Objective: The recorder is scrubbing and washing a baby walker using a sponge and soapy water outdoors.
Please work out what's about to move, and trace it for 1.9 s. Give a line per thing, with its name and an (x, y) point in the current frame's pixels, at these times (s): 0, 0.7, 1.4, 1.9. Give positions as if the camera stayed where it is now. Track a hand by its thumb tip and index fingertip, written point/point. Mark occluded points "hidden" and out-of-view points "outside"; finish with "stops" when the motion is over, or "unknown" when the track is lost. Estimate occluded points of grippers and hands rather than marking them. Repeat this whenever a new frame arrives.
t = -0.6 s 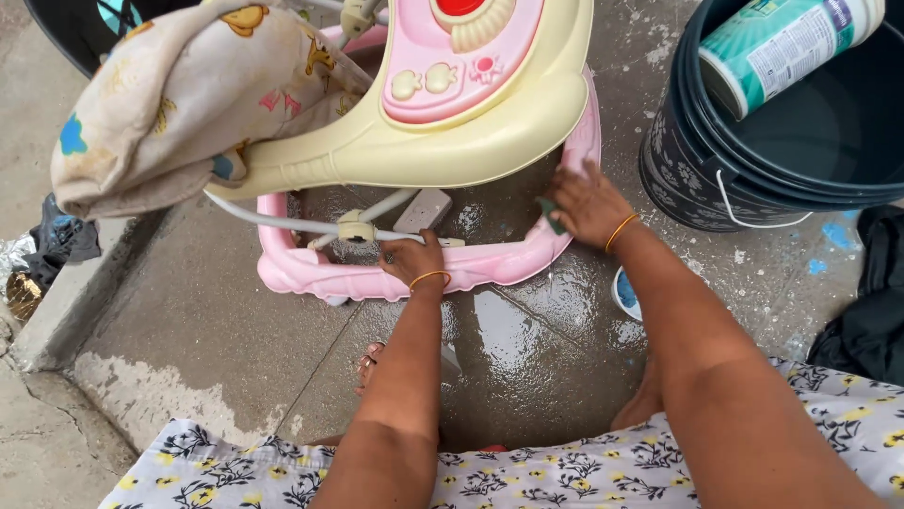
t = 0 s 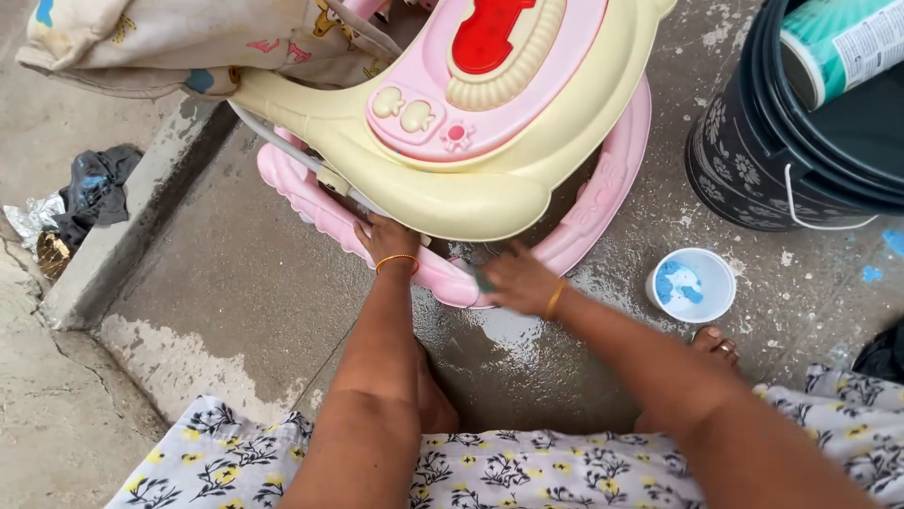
pink and cream baby walker: (403, 116) (418, 112) (415, 116) (417, 142)
right hand: (488, 297)/(490, 274) (484, 313)/(467, 276) (568, 233)/(568, 225) (519, 262)/(509, 231)

